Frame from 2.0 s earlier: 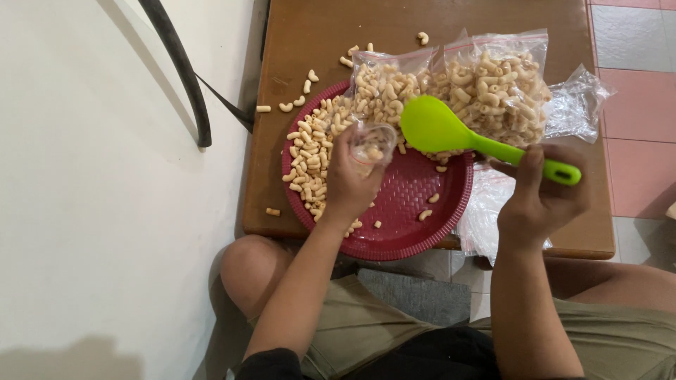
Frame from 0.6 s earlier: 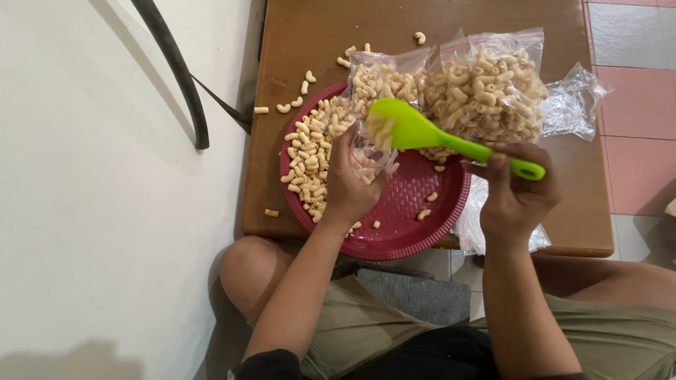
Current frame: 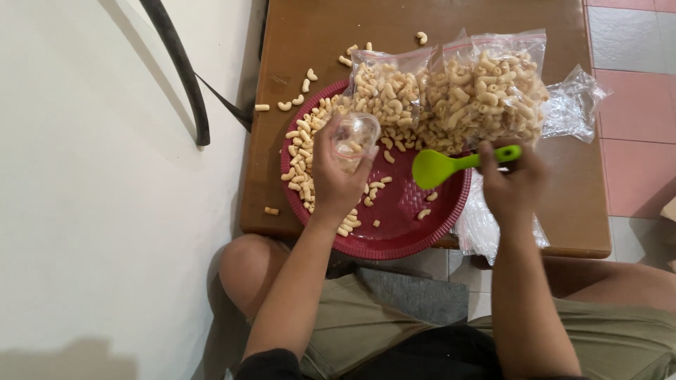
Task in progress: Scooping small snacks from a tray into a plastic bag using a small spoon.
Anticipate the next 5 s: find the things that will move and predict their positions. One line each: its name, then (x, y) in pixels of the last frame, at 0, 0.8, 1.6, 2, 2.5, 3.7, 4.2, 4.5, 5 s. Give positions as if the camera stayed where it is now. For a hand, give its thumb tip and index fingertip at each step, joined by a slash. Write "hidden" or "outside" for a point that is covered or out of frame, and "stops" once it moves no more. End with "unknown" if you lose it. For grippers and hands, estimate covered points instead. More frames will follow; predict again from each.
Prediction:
lime green plastic spoon: (454, 165) (450, 151) (453, 152) (396, 163) (439, 143) (390, 165) (448, 139) (452, 129) (466, 134)
small clear plastic snack bag: (354, 139) (360, 143) (360, 144) (334, 133) (347, 139) (333, 132) (351, 140) (369, 148) (362, 145)
left hand: (373, 154)/(340, 115) (380, 160)/(348, 119) (379, 158)/(350, 120) (346, 148)/(310, 110) (365, 155)/(335, 114) (343, 150)/(309, 111) (363, 158)/(338, 116) (384, 157)/(360, 123) (377, 157)/(351, 120)
right hand: (485, 146)/(491, 150) (504, 138)/(504, 144) (485, 141)/(491, 148) (432, 156)/(429, 161) (490, 137)/(488, 145) (421, 157)/(419, 162) (503, 137)/(499, 143) (515, 142)/(513, 146) (530, 139)/(529, 150)

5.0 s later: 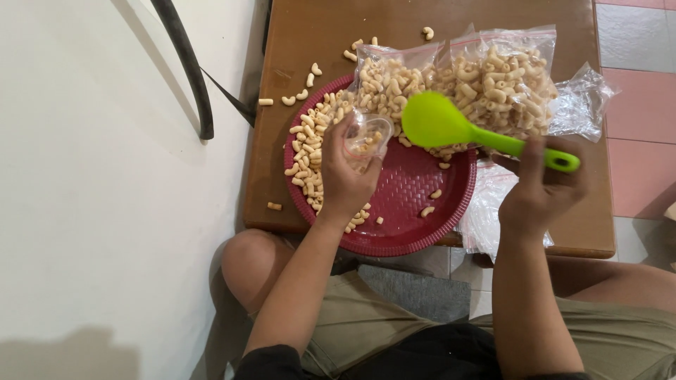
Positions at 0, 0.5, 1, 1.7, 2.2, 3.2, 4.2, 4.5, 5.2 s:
lime green plastic spoon: (471, 132) (389, 179) (442, 150) (476, 130) (393, 171) (460, 128) (385, 198) (418, 178) (455, 137)
small clear plastic snack bag: (365, 141) (343, 132) (352, 137) (368, 144) (339, 133) (373, 146) (346, 136) (347, 137) (380, 151)
left hand: (380, 154)/(354, 115) (356, 151)/(325, 108) (365, 155)/(339, 112) (380, 157)/(360, 119) (353, 149)/(321, 106) (389, 161)/(363, 121) (359, 154)/(330, 108) (361, 155)/(330, 108) (393, 165)/(373, 123)
right hand: (536, 137)/(535, 148) (410, 164)/(414, 166) (495, 138)/(493, 147) (545, 141)/(545, 147) (422, 162)/(425, 164) (528, 147)/(526, 147) (409, 171)/(409, 176) (457, 154)/(459, 160) (516, 163)/(519, 153)

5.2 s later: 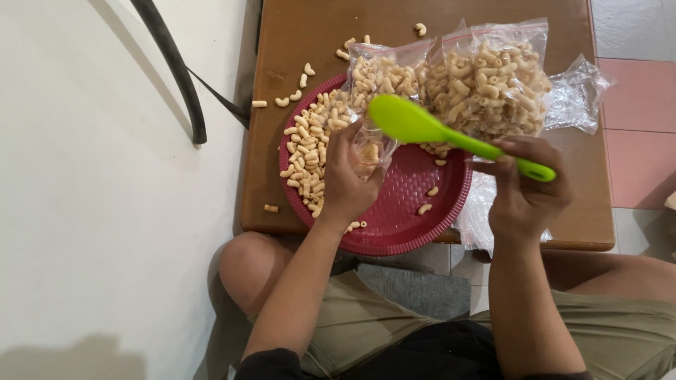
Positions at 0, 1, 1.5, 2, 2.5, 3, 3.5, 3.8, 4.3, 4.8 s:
lime green plastic spoon: (444, 133) (394, 153) (428, 143) (436, 134) (427, 149) (390, 165) (468, 123) (443, 131) (465, 171) (387, 200)
small clear plastic snack bag: (371, 149) (328, 134) (340, 135) (365, 151) (313, 132) (320, 132) (361, 146) (367, 150) (349, 140) (334, 135)
left hand: (385, 163)/(363, 121) (346, 151)/(310, 109) (358, 154)/(324, 109) (377, 158)/(355, 122) (331, 148)/(291, 109) (338, 145)/(296, 109) (373, 160)/(350, 121) (379, 160)/(355, 123) (364, 153)/(334, 116) (346, 154)/(314, 111)
right hand: (505, 157)/(509, 147) (430, 146)/(427, 152) (476, 134)/(475, 141) (497, 160)/(502, 149) (457, 146)/(461, 147) (426, 153)/(424, 157) (537, 131)/(533, 138) (504, 153)/(508, 148) (481, 165)/(485, 161) (404, 173)/(410, 178)

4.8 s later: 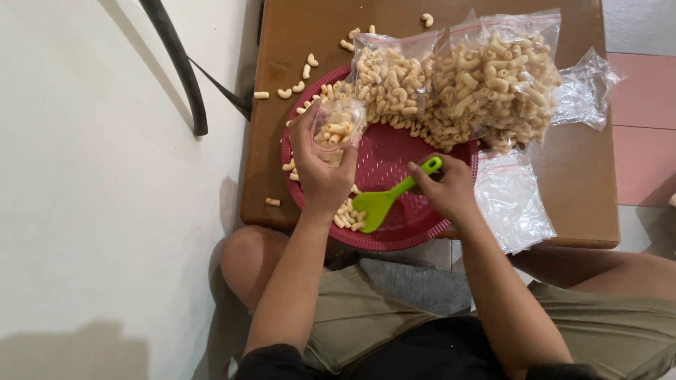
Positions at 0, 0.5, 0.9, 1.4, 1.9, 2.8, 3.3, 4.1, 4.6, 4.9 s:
lime green plastic spoon: (391, 195) (416, 167) (484, 121) (477, 122) (382, 171) (445, 128) (424, 185) (452, 137) (451, 132) (485, 124)
small clear plastic snack bag: (339, 129) (340, 130) (369, 141) (364, 137) (322, 127) (368, 141) (321, 129) (348, 133) (374, 148) (367, 142)
left hand: (351, 148)/(319, 103) (354, 148)/(322, 102) (380, 156)/(357, 112) (375, 154)/(352, 113) (341, 141)/(300, 101) (384, 152)/(355, 114) (336, 144)/(294, 103) (363, 154)/(333, 107) (389, 157)/(362, 118) (383, 156)/(354, 118)
right hand: (409, 168)/(415, 173) (455, 143)/(457, 148) (557, 125)/(557, 133) (557, 135)/(555, 138) (412, 156)/(415, 163) (512, 152)/(515, 147) (439, 161)/(448, 166) (506, 128)/(506, 135) (524, 153)/(526, 146) (562, 138)/(561, 142)

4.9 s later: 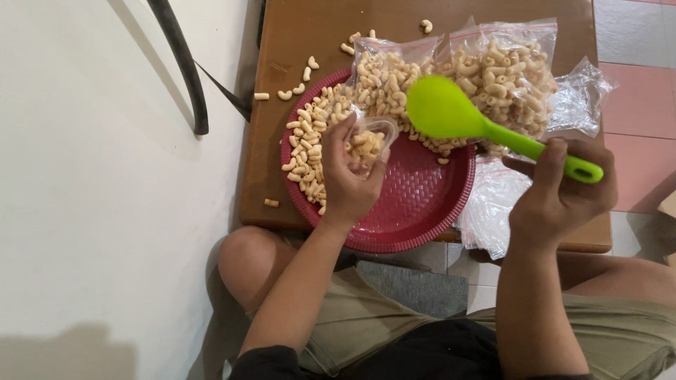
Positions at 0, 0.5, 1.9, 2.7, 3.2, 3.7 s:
lime green plastic spoon: (485, 128) (382, 171) (483, 142) (403, 159) (468, 124) (448, 154)
small clear plastic snack bag: (369, 144) (334, 130) (367, 143) (335, 128) (372, 146) (371, 145)
left hand: (383, 157)/(356, 119) (347, 148)/(311, 106) (383, 159)/(354, 119) (353, 141)/(309, 106) (390, 160)/(360, 121) (389, 159)/(358, 119)
right hand: (560, 142)/(558, 145) (411, 157)/(413, 163) (546, 134)/(549, 143) (446, 147)/(444, 155) (545, 140)/(543, 143) (486, 146)/(493, 148)

